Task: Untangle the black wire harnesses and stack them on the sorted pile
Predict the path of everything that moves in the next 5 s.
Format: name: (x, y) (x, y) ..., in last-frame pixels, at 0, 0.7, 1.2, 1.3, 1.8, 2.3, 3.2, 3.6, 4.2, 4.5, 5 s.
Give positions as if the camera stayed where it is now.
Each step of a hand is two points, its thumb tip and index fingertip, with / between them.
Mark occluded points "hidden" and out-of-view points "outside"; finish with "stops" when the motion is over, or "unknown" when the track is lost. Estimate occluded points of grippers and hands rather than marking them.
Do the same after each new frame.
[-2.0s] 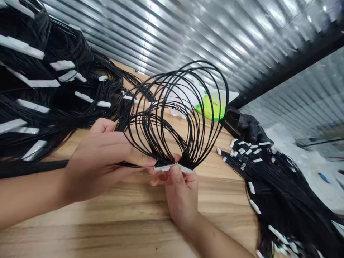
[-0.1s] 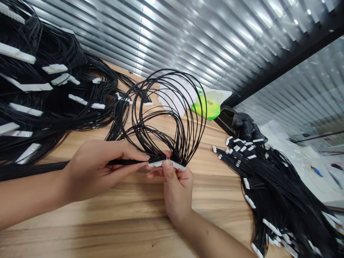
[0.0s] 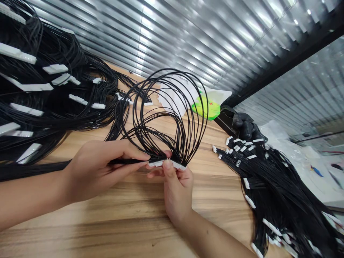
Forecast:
black wire harness with white connectors: (166, 125) (166, 126) (166, 126) (166, 126) (162, 130) (162, 130) (164, 129) (162, 128) (162, 130) (165, 129) (162, 129)
left hand: (143, 160)/(146, 160) (144, 158)/(143, 157) (140, 161)/(148, 161) (142, 161)/(148, 160) (141, 161)/(145, 160) (143, 156)/(144, 156) (138, 150)/(152, 154) (139, 152)/(156, 148) (147, 160)/(134, 161) (145, 151)/(144, 157) (146, 148)/(142, 152)

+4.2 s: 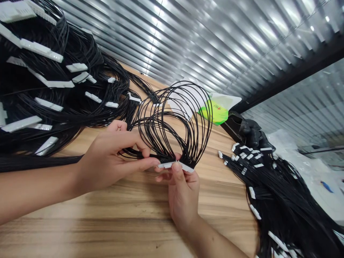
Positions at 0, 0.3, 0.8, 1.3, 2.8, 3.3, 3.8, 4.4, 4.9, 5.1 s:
left hand: (158, 161)/(145, 161) (157, 152)/(155, 157) (158, 148)/(153, 152) (157, 147)/(149, 154) (156, 151)/(145, 157) (152, 152)/(142, 158) (154, 151)/(147, 157) (154, 149)/(149, 150) (155, 150)/(149, 154) (155, 150)/(148, 155)

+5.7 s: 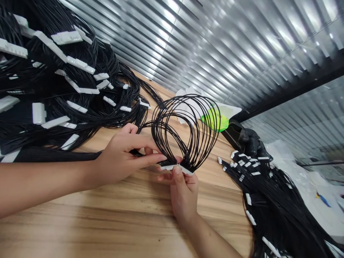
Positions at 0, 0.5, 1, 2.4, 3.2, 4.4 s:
black wire harness with white connectors: (182, 137) (183, 136) (184, 137) (186, 134) (189, 132) (193, 138)
left hand: (163, 152)/(160, 157) (165, 156)/(156, 162) (165, 160)/(160, 161) (168, 147)/(165, 159) (163, 157)/(161, 153) (170, 194)/(168, 201)
right hand: (175, 164)/(168, 162) (176, 166)/(172, 161) (174, 168)/(169, 169) (182, 158)/(177, 156) (189, 148)/(188, 151) (194, 158)/(187, 157)

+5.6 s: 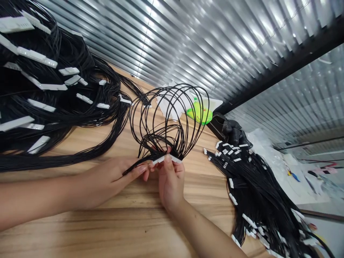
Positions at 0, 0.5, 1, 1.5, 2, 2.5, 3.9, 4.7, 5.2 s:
left hand: (148, 167)/(146, 181) (143, 158)/(147, 160) (144, 158)/(146, 156) (144, 162)/(145, 156) (143, 158)/(144, 159) (141, 158)/(145, 160) stops

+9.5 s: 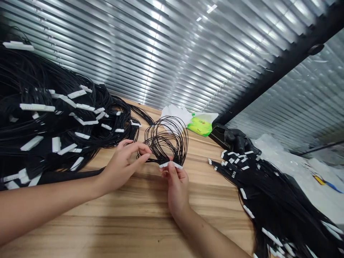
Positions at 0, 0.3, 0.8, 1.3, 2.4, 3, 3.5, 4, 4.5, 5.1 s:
black wire harness with white connectors: (166, 143) (166, 144) (164, 144) (163, 143) (164, 144) (163, 144) (162, 143) (160, 145) (159, 145) (165, 143)
left hand: (148, 154)/(150, 155) (150, 154)/(149, 161) (153, 157)/(153, 159) (151, 157)/(149, 158) (148, 151)/(144, 152) (150, 155)/(152, 159) (154, 166)/(149, 162) (152, 162)/(152, 159) (153, 161)/(154, 159) (142, 142)/(145, 143)

